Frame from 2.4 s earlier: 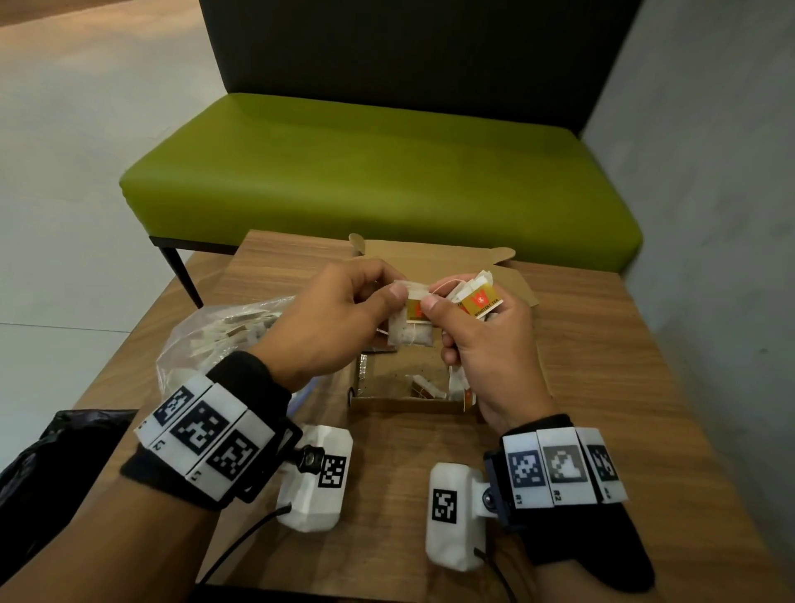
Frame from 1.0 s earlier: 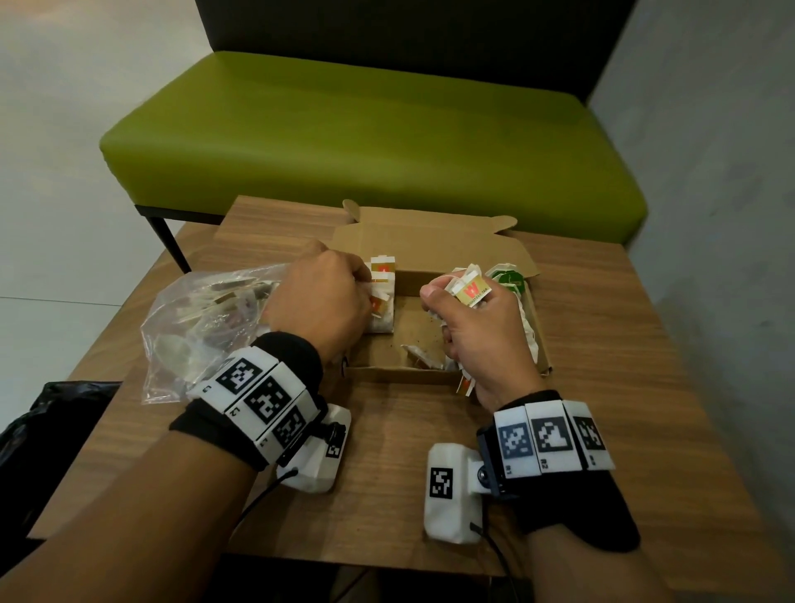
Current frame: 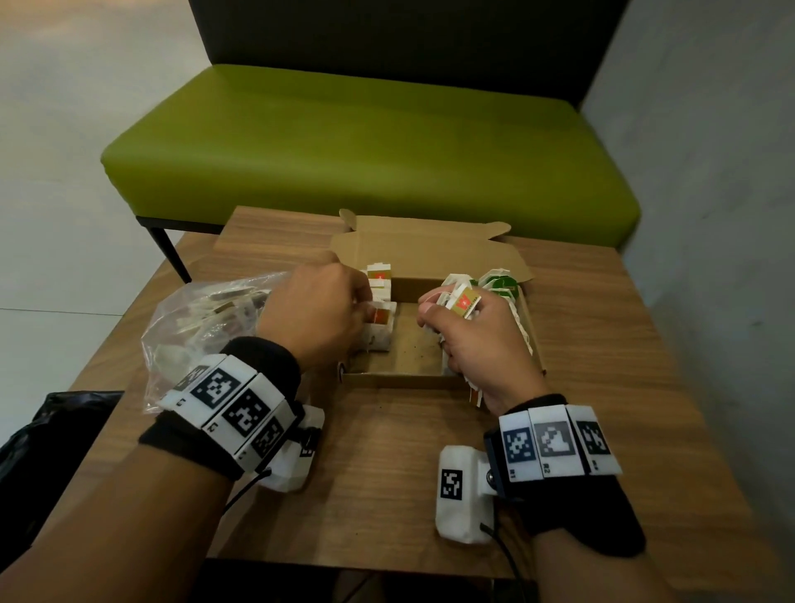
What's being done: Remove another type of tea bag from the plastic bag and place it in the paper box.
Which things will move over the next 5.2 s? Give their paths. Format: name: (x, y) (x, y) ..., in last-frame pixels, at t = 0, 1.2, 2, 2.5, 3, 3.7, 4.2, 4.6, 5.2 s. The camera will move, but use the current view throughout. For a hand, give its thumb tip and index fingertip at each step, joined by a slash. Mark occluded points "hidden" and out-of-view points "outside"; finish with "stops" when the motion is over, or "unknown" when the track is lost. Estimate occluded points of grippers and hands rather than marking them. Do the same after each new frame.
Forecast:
bunch of orange-tagged tea bags: (462, 301) (466, 313) (469, 313) (467, 315) (464, 297) (477, 296) (450, 291) (459, 282) (440, 291)
orange-tagged tea bag: hidden (436, 293) (413, 264) (418, 257) (417, 270) (418, 253) (413, 239) (418, 236) (386, 223)
left hand: (378, 298)/(371, 299) (422, 278)/(423, 283) (390, 256)/(397, 250) (388, 253)/(399, 245) (410, 264)/(417, 244) (408, 232)/(407, 242) (396, 226)/(396, 227) (420, 246)/(413, 246) (371, 206)/(375, 213)
right hand: (424, 305)/(418, 303) (432, 283)/(430, 273) (447, 282)/(434, 259) (440, 269)/(433, 262) (422, 277)/(422, 272) (439, 279)/(434, 253) (413, 278)/(400, 292) (422, 260)/(407, 280) (406, 278)/(400, 308)

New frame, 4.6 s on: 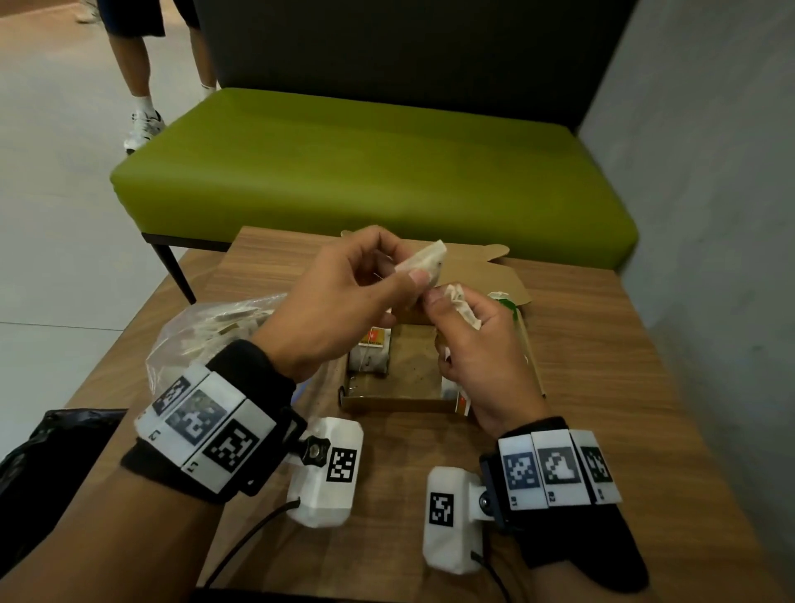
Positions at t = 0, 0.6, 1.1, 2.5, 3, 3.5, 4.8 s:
bunch of orange-tagged tea bags: (462, 308) (443, 317) (432, 325) (441, 316) (428, 333) (389, 370) (465, 360)
orange-tagged tea bag: (422, 264) (391, 249) (388, 271) (386, 327) (372, 357) stops
left hand: (424, 273)/(417, 273) (377, 234)/(380, 240) (386, 265)/(381, 258) (388, 319)/(399, 311) (371, 327)/(370, 322) (361, 326)/(362, 325) (403, 300)/(408, 295)
right hand: (426, 286)/(411, 306) (410, 303)/(403, 332) (397, 336)/(384, 315) (410, 315)/(404, 309) (406, 331)/(398, 339) (381, 380)/(377, 392) (403, 329)/(409, 312)

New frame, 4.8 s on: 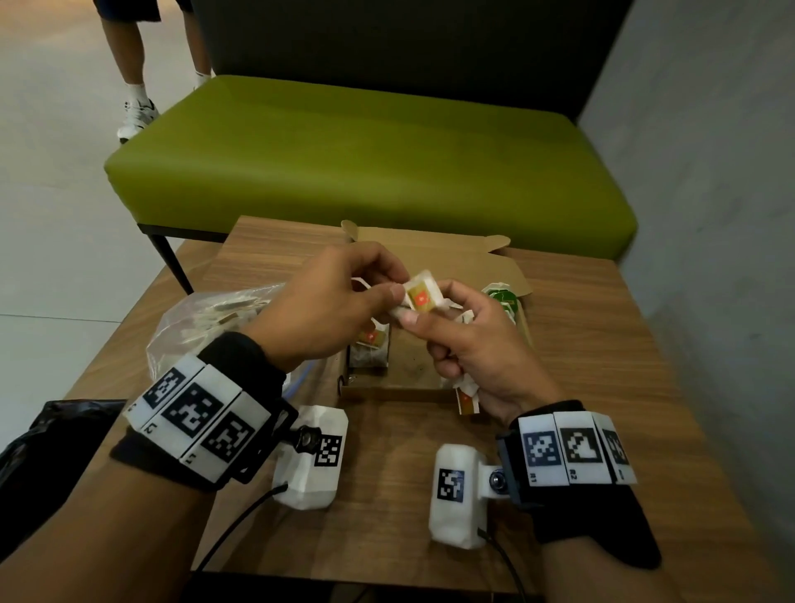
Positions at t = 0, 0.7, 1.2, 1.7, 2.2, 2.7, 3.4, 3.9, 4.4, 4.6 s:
bunch of orange-tagged tea bags: (465, 348) (452, 325) (469, 384) (464, 384) (457, 350) (462, 357) hidden hidden (456, 348) (459, 341)
orange-tagged tea bag: (421, 295) (413, 300) (383, 341) (365, 349) (363, 354) (359, 361) (359, 361) (359, 361) hidden hidden
orange-tagged tea bag: hidden hidden hidden hidden hidden (438, 319) (409, 290) (375, 332) (366, 357) (368, 361)
left hand: (402, 288)/(408, 283) (413, 286)/(408, 288) (391, 322)/(385, 335) (368, 323)/(361, 315) (460, 318)/(462, 284) (426, 286)/(412, 294) (408, 278)/(413, 276) (385, 313)/(381, 316) (371, 342)/(364, 332) (388, 310)/(380, 300)
right hand: (403, 318)/(409, 300) (400, 309)/(401, 296) (432, 289)/(426, 301) (445, 271)/(421, 302) (497, 245)/(413, 267) (474, 251)/(407, 279) (405, 292)/(410, 300) (424, 274)/(414, 289) (455, 256)/(409, 281) (490, 242)/(417, 262)

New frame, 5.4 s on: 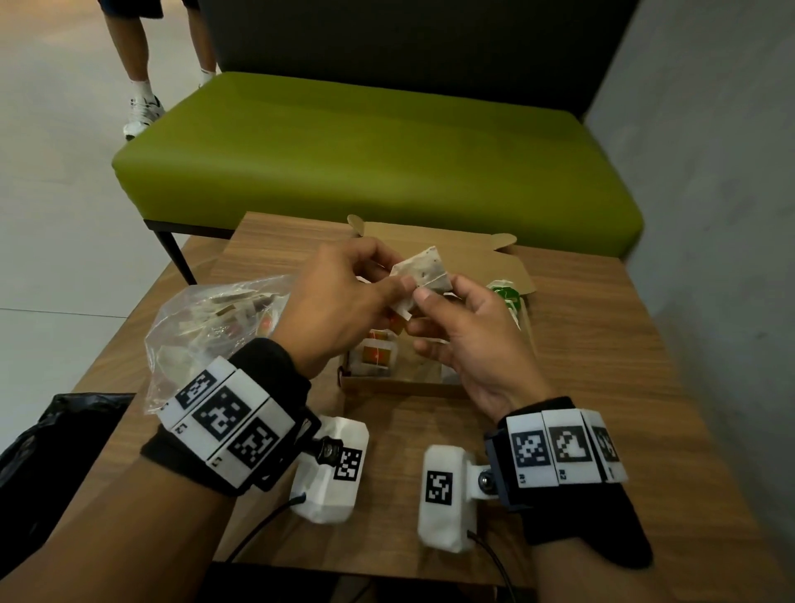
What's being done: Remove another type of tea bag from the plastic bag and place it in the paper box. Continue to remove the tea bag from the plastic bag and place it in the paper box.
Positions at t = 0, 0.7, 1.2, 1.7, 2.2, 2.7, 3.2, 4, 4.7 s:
orange-tagged tea bag: (420, 277) (412, 298) (413, 282) (414, 283) (413, 293) (416, 292) (426, 307) (418, 302) (418, 301)
left hand: (413, 277)/(409, 271) (384, 232)/(398, 251) (400, 273)/(395, 270) (404, 270)/(401, 257) (416, 271)/(409, 279) (413, 278)/(408, 279) (436, 290)/(433, 291) (424, 273)/(421, 264) (353, 343)/(348, 329)
right hand: (416, 290)/(410, 277) (411, 292)/(423, 290) (420, 279)/(409, 282) (423, 287)/(411, 281) (425, 274)/(411, 276) (409, 302)/(405, 290) (481, 293)/(483, 294) (471, 300)/(471, 306) (396, 355)/(387, 333)

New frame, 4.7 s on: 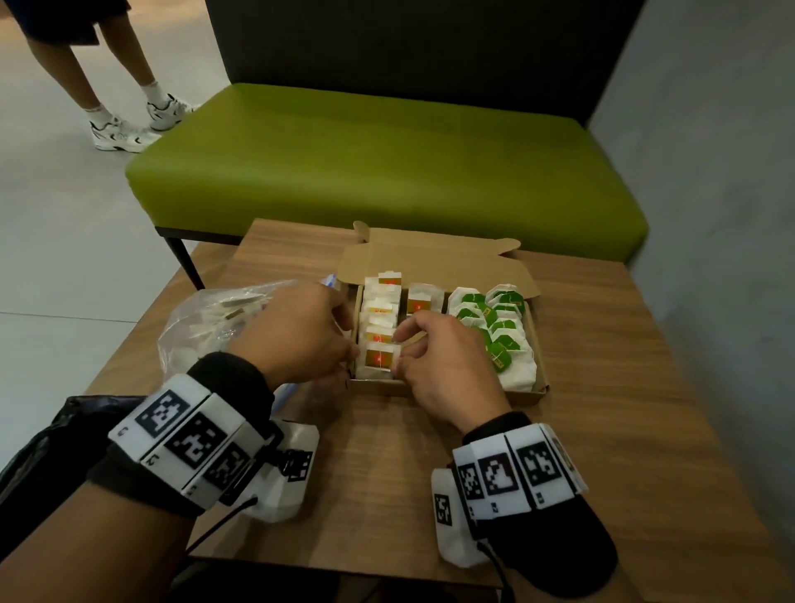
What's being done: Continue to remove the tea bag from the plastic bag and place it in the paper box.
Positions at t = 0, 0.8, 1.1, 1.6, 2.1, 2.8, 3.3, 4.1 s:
clear plastic zip bag: (217, 326) (232, 353) (218, 386) (215, 384) (201, 376) (193, 382) (213, 345) (228, 334)
bunch of orange-tagged tea bags: hidden hidden hidden hidden hidden (259, 362) (303, 311) (479, 321)
left hand: (358, 346)/(353, 332) (196, 346)/(212, 289) (200, 356)/(217, 338) (212, 356)/(215, 350) (193, 333)/(188, 331) (204, 309)/(184, 328) (202, 277)/(184, 296) (455, 304)/(456, 270)
right hand: (400, 358)/(392, 336) (288, 364)/(281, 367) (288, 371)/(275, 343) (238, 387)/(249, 344) (222, 395)/(224, 365) (228, 372)/(231, 363) (304, 309)/(294, 286) (488, 264)/(454, 276)

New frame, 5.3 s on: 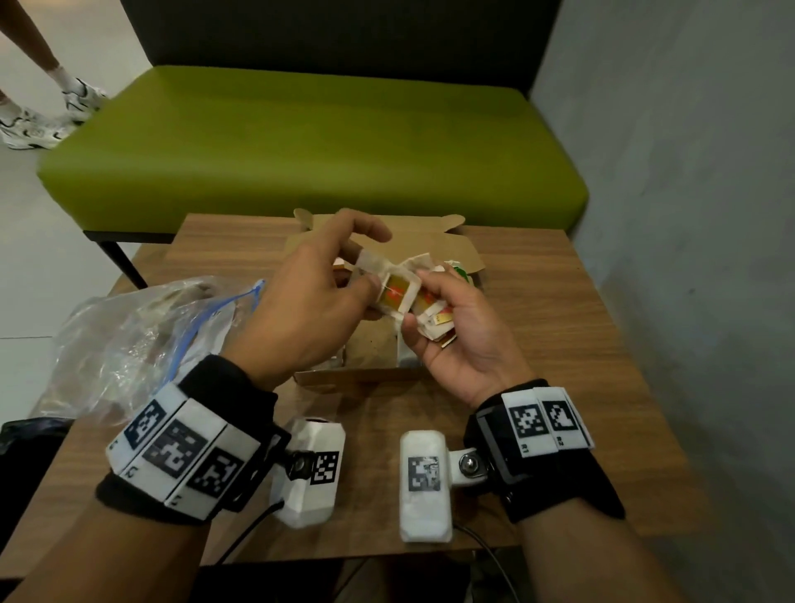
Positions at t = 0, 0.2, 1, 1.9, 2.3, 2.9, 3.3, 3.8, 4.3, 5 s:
bunch of orange-tagged tea bags: (431, 308) (437, 292) (424, 290) (436, 313) (433, 308) (423, 299) (426, 318) (425, 316) (425, 299) (445, 296)
orange-tagged tea bag: (389, 286) (380, 258) (379, 259) (371, 307) (367, 304) (372, 318) (372, 318) (372, 318) (372, 318) hidden
orange-tagged tea bag: hidden hidden hidden hidden hidden hidden (414, 310) (401, 273) (395, 283) (370, 300)
left hand: (378, 274)/(390, 244) (361, 244)/(366, 247) (386, 234)/(382, 241) (360, 287)/(367, 292) (364, 265)/(358, 265) (405, 295)/(399, 287) (403, 290)/(389, 291) (387, 287)/(381, 266) (389, 274)/(393, 276) (368, 280)/(373, 282)
right hand: (411, 270)/(406, 262) (423, 266)/(426, 259) (385, 285)/(397, 271) (405, 308)/(416, 305) (403, 298)/(417, 286) (407, 302)/(403, 266) (422, 268)/(399, 270) (410, 273)/(406, 260) (388, 293)/(397, 285) (417, 279)/(414, 275)

